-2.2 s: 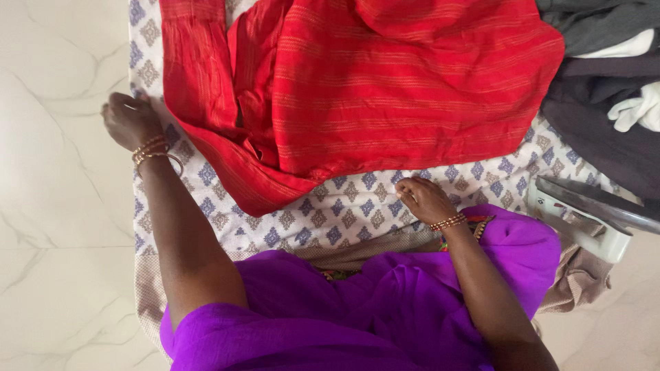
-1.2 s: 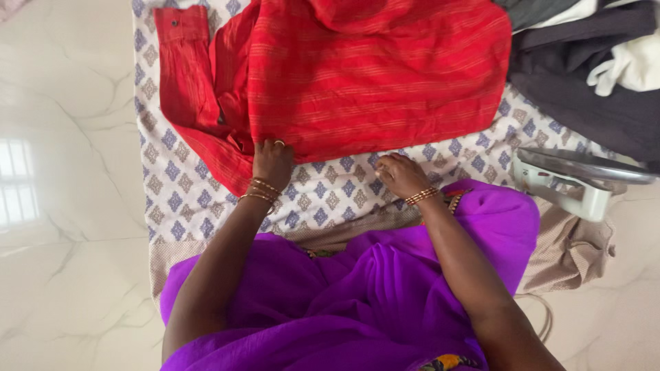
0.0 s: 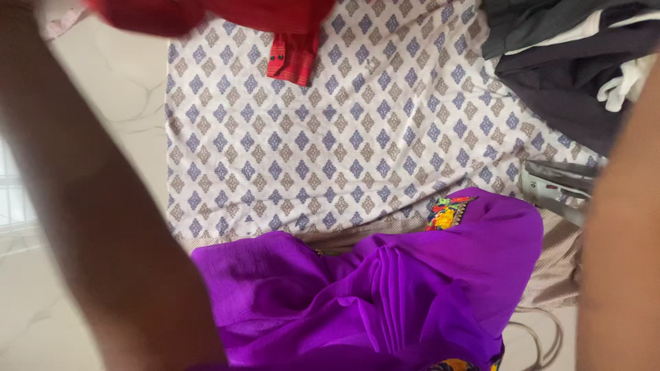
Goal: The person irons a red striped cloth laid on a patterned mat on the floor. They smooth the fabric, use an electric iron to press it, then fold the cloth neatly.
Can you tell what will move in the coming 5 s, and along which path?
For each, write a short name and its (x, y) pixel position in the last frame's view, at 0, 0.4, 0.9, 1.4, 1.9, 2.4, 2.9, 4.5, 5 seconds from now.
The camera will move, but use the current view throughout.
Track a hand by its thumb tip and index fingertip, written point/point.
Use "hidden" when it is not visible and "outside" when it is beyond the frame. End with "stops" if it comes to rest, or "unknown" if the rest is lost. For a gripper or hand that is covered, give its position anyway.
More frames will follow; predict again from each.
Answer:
red striped shirt: (258, 14) (279, 27) (344, 78) (342, 84) (339, 86) (331, 86) (329, 83) (336, 80) (322, 76)
left hand: (70, 34)/(86, 15) (87, 102)/(86, 81) (227, 193)/(236, 184) (261, 203)/(256, 190) (226, 150)/(219, 154) (194, 160)/(176, 167) (194, 168)/(175, 165) (196, 156)/(174, 146) (309, 186)/(298, 156)
right hand: (506, 12)/(505, 10) (592, 26)/(588, 28) (511, 105)/(507, 101) (515, 116)/(511, 111) (407, 124)/(411, 116) (387, 156)/(389, 144) (394, 170)/(398, 159) (473, 114)/(494, 93) (370, 23)/(374, 16)

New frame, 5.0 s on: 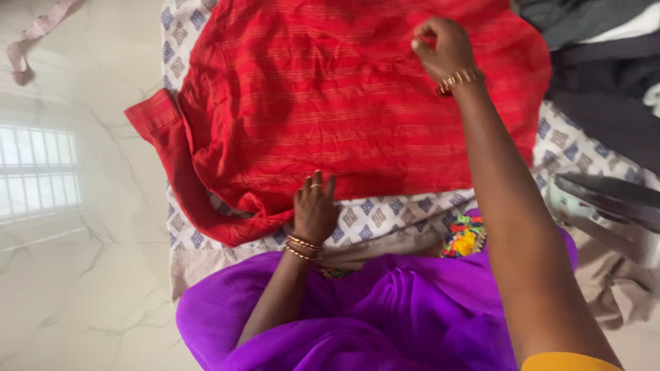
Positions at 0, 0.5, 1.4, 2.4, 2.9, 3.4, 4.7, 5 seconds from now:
red striped shirt: (361, 93) (344, 102) (340, 129) (335, 127) (335, 123) (326, 100) (365, 97) (365, 97)
left hand: (341, 205)/(332, 174) (342, 217)/(338, 201) (337, 213)/(336, 194) (341, 212)/(341, 196) (344, 207)/(343, 190) (345, 199)/(343, 185) (343, 202)/(339, 195) (344, 204)/(339, 196)

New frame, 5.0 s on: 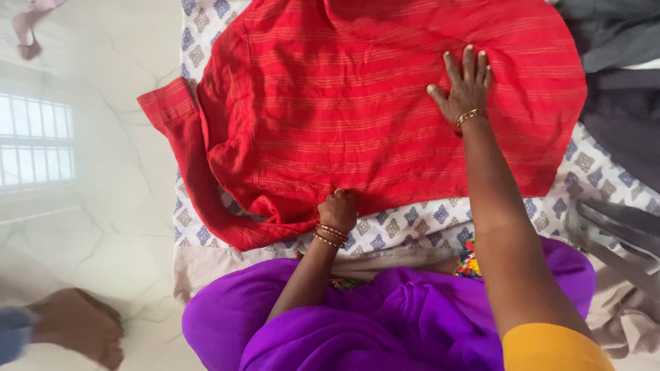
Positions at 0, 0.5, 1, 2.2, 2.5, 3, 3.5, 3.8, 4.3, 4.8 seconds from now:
red striped shirt: (387, 105) (384, 106) (381, 98) (378, 102) (379, 98) (381, 95) (380, 84) stops
electric iron: (619, 235) (619, 235) (619, 235) (619, 235) (619, 235) (619, 235) (619, 235) (619, 235) outside (659, 164)
left hand: (352, 212)/(348, 203) (354, 212)/(346, 202) (323, 152)/(307, 128) (341, 173)/(314, 147) (344, 179)/(312, 150) (371, 191)/(339, 150) (378, 193)/(348, 151) (379, 187)/(347, 148) (370, 181)/(341, 151) (369, 184)/(339, 153)
right hand: (427, 87)/(447, 53) (441, 145)/(453, 110) (412, 174)/(417, 139) (532, 146)/(569, 126) (526, 189)/(539, 177) (481, 171)/(479, 169) (545, 190)/(551, 190) outside (642, 223)/outside outside

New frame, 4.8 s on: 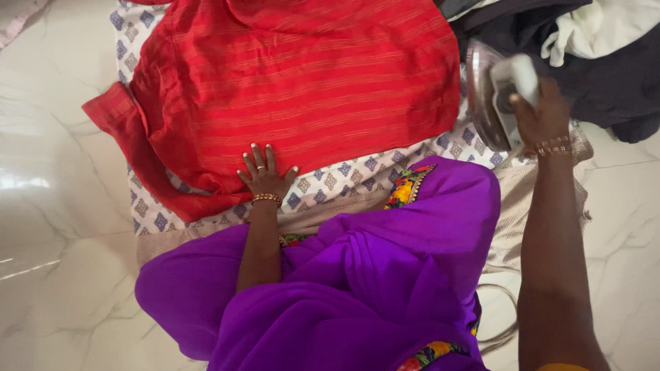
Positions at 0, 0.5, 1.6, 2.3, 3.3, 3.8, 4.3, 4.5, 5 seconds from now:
electric iron: (500, 98) (396, 85) (361, 108) (388, 105) (430, 93) (451, 103) (375, 96) (330, 118) (319, 104)
right hand: (511, 98)/(530, 88) (402, 75)/(411, 58) (367, 101)/(375, 72) (396, 98)/(408, 71) (442, 84)/(463, 57) (466, 97)/(488, 72) (383, 90)/(393, 53) (333, 110)/(331, 76) (321, 91)/(318, 65)

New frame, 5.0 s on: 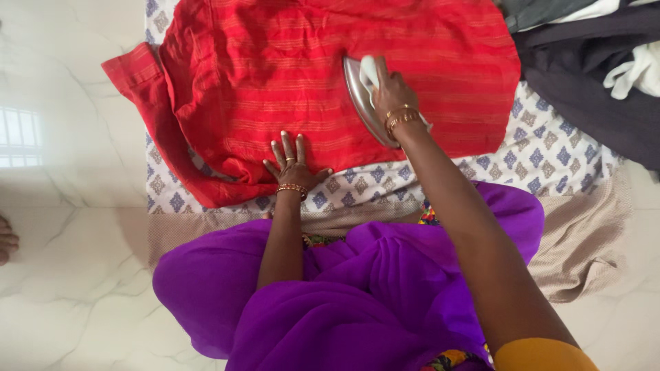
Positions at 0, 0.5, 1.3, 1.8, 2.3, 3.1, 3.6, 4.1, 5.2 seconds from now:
electric iron: (369, 100) (348, 106) (349, 113) (348, 110) (321, 115) (336, 101) (338, 111) (333, 113) (330, 100)
left hand: (333, 173)/(298, 134) (331, 175)/(297, 134) (331, 173)/(296, 133) (329, 173)/(295, 133) (332, 173)/(299, 132) (312, 190)/(303, 163) (310, 176)/(308, 166) (308, 178)/(308, 165) (318, 188)/(315, 173)
right hand: (374, 87)/(377, 60) (351, 95)/(359, 67) (355, 103)/(358, 71) (354, 100)/(358, 71) (323, 105)/(323, 80) (337, 97)/(347, 61) (340, 107)/(350, 74) (335, 109)/(343, 77) (331, 94)/(336, 61)

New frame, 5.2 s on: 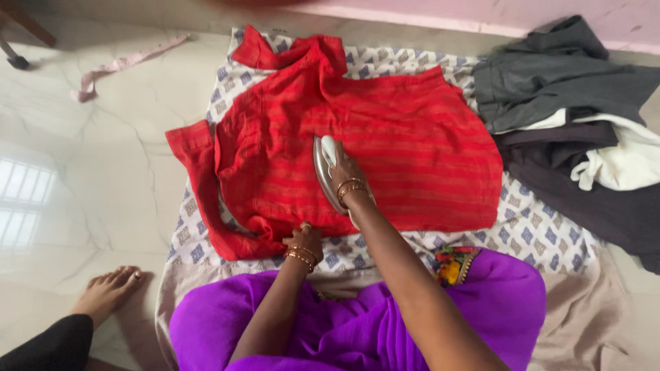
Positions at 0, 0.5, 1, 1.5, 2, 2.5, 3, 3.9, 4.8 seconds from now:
electric iron: (332, 171) (336, 171) (336, 183) (336, 164) (340, 182) (318, 166) (315, 179) (299, 188) (336, 163)
left hand: (317, 248)/(314, 234) (321, 240)/(318, 223) (324, 245)/(320, 226) (325, 237)/(323, 217) (328, 243)/(325, 225) (325, 240)/(323, 223) (322, 244)/(318, 224) (321, 250)/(320, 227) (326, 240)/(321, 226)
right hand: (333, 167)/(339, 141) (337, 166)/(345, 140) (340, 178)/(345, 152) (338, 159)/(344, 132) (341, 175)/(345, 149) (305, 156)/(312, 135) (314, 176)/(311, 150) (299, 189)/(293, 164) (338, 158)/(337, 133)

